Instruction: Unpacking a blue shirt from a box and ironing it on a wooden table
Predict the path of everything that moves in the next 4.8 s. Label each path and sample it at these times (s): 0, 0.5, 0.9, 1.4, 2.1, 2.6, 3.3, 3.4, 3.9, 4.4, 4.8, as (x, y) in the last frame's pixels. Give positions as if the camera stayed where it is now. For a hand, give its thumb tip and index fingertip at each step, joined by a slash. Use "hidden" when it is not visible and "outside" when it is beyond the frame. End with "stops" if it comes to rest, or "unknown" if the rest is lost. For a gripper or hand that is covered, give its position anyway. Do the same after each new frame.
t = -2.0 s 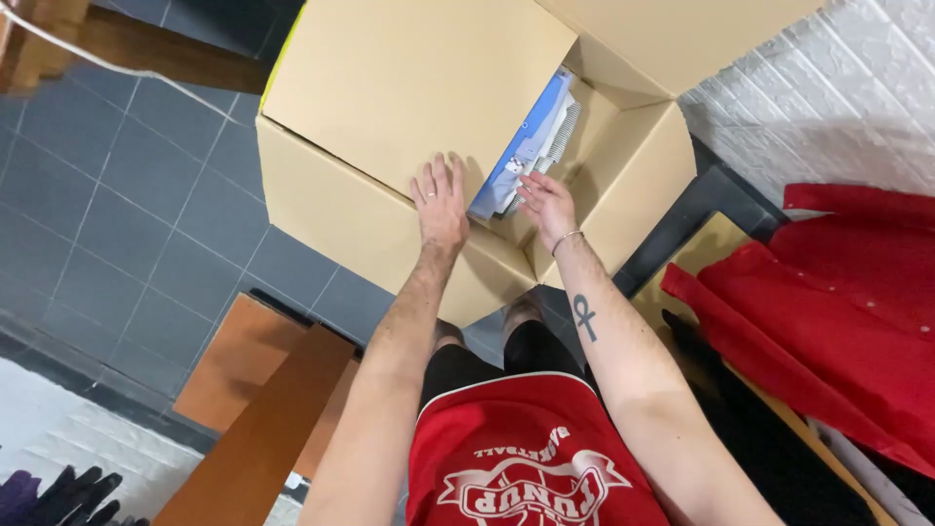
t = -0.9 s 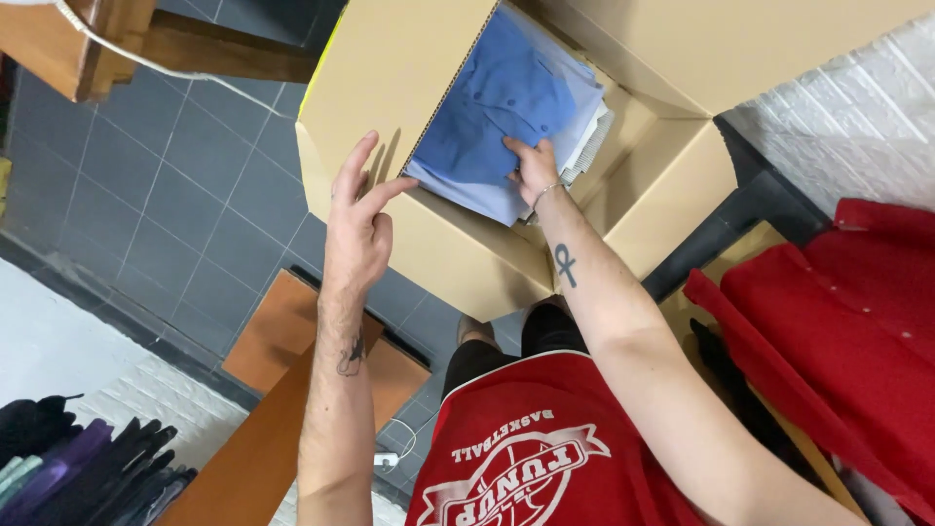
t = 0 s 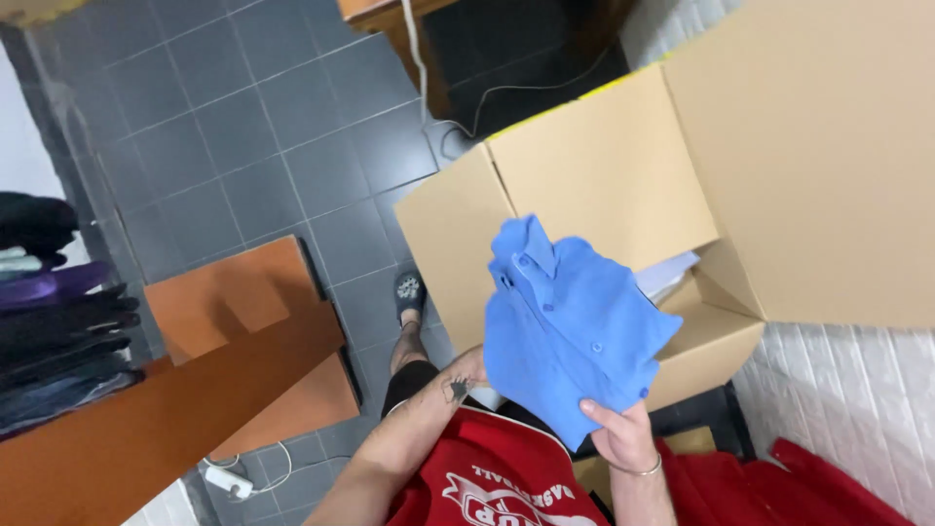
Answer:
blue button-up shirt: (570, 329) (340, 215) (255, 143) outside outside outside outside outside outside outside outside
left hand: (509, 352)/(519, 358) (348, 286)/(358, 290) (253, 234)/(265, 237) (109, 5)/(124, 13) outside outside outside outside outside unknown
right hand: (583, 403)/(599, 348) (330, 294)/(344, 247) (275, 183)/(282, 146) outside outside outside outside outside outside outside outside

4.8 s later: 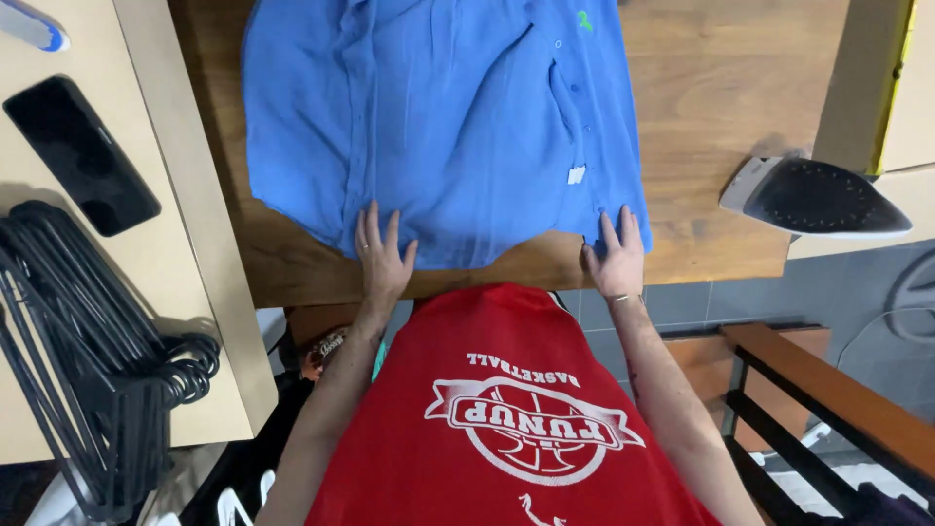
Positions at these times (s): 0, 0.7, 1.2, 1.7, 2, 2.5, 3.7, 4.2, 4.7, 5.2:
blue button-up shirt: (446, 117) (454, 165) (456, 174) (472, 191) (470, 167) (451, 162) (453, 158) (458, 160) (455, 167) (454, 170)
left hand: (413, 241)/(399, 212) (511, 280)/(526, 250) (541, 296)/(545, 260) (553, 289)/(552, 263) (401, 235)/(391, 222) (392, 216)/(386, 212) (468, 267)/(465, 261) (475, 257)/(473, 253) (482, 263)/(477, 258) (481, 269)/(477, 262)
right hand: (585, 246)/(603, 211) (610, 241)/(616, 230) (622, 220)/(619, 216) (600, 233)/(594, 230) (518, 251)/(519, 245) (500, 255)/(512, 252) (514, 252)/(513, 250) (498, 260)/(496, 260) (489, 264)/(487, 263) (490, 266)/(487, 267)

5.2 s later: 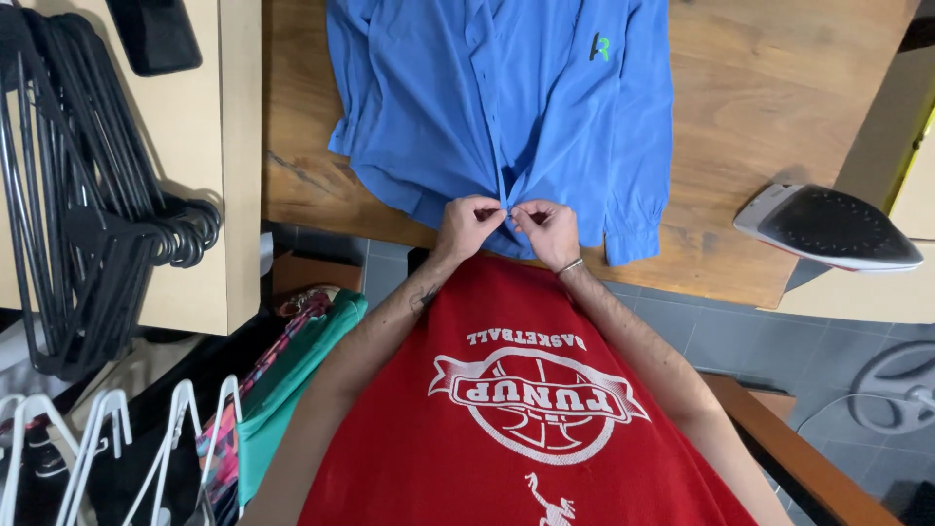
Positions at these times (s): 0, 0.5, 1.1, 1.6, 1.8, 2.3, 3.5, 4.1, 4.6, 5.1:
left hand: (505, 212)/(502, 205) (506, 213)/(507, 207) (512, 215)/(508, 208) (510, 203)/(507, 200) (496, 203)/(498, 198) (466, 223)/(468, 216) (509, 195)/(505, 186) (508, 189)/(499, 179) (508, 182)/(497, 179) (493, 167)/(491, 157)
right hand: (515, 211)/(511, 212) (515, 212)/(511, 212) (512, 206)/(512, 210) (520, 202)/(515, 206) (519, 206)/(514, 207) (550, 241)/(551, 223) (534, 180)/(537, 178) (536, 195)/(537, 187) (541, 198)/(546, 191) (540, 177)/(539, 174)

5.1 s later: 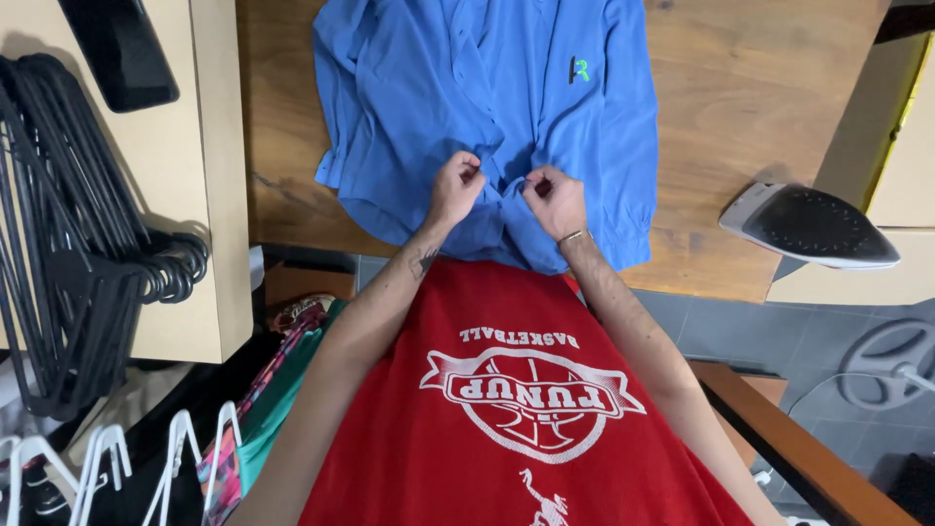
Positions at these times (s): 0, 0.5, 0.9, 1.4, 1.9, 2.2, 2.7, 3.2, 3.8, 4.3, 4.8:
blue button-up shirt: (491, 110) (490, 108) (489, 110) (491, 107) (489, 105) (491, 103) (491, 103) (492, 103) (492, 104) (497, 113) (498, 150)
left hand: (480, 176)/(478, 166) (488, 187)/(485, 168) (492, 192)/(484, 174) (494, 186)/(489, 179) (495, 185)/(489, 177) (494, 183)/(493, 179) (502, 193)/(495, 184) (497, 188)/(492, 183) (465, 217)/(462, 209) (458, 261)/(456, 259) (464, 300)/(466, 296)
right hand: (528, 186)/(527, 182) (515, 185)/(514, 178) (499, 189)/(497, 183) (501, 188)/(501, 182) (499, 186)/(500, 180) (502, 186)/(501, 180) (500, 184)/(500, 184) (502, 186)/(497, 181) (527, 227)/(531, 210) (552, 269)/(552, 263) (556, 297)/(554, 286)

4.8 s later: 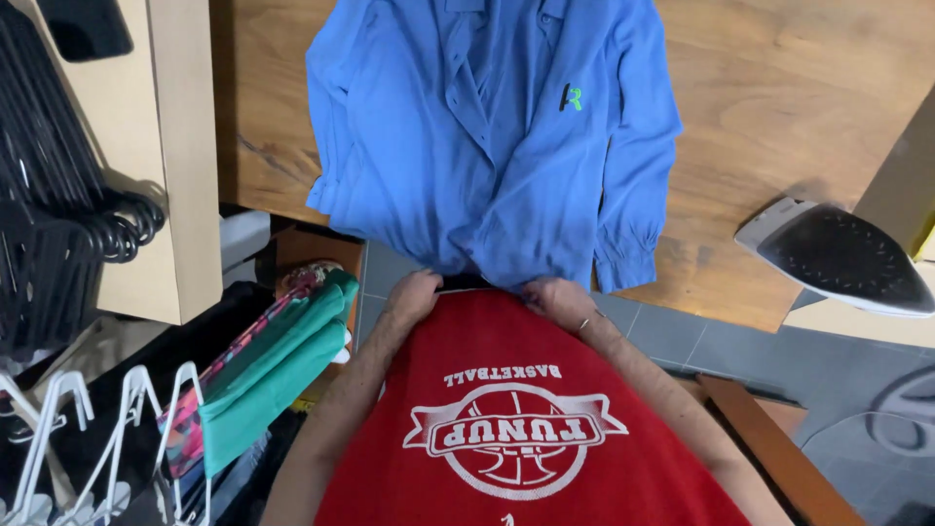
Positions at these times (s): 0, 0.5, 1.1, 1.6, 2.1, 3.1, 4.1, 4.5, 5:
blue button-up shirt: (489, 134) (488, 124) (511, 118) (500, 103) (478, 120) (472, 124) stops
left hand: (439, 289)/(443, 285) (480, 156)/(480, 132) (557, 16)/(541, 2) outside (472, 131)/(469, 137) (488, 188)/(471, 188) (482, 170)/(481, 167) (480, 181)/(478, 172) (480, 181)/(478, 177)
right hand: (534, 298)/(534, 286) (653, 188)/(658, 190) (543, 236)/(561, 225) (528, 257)/(553, 240) (539, 243)/(551, 241) (504, 182)/(506, 179) (507, 180)/(506, 173) (492, 181)/(494, 174) (497, 181)/(498, 175)

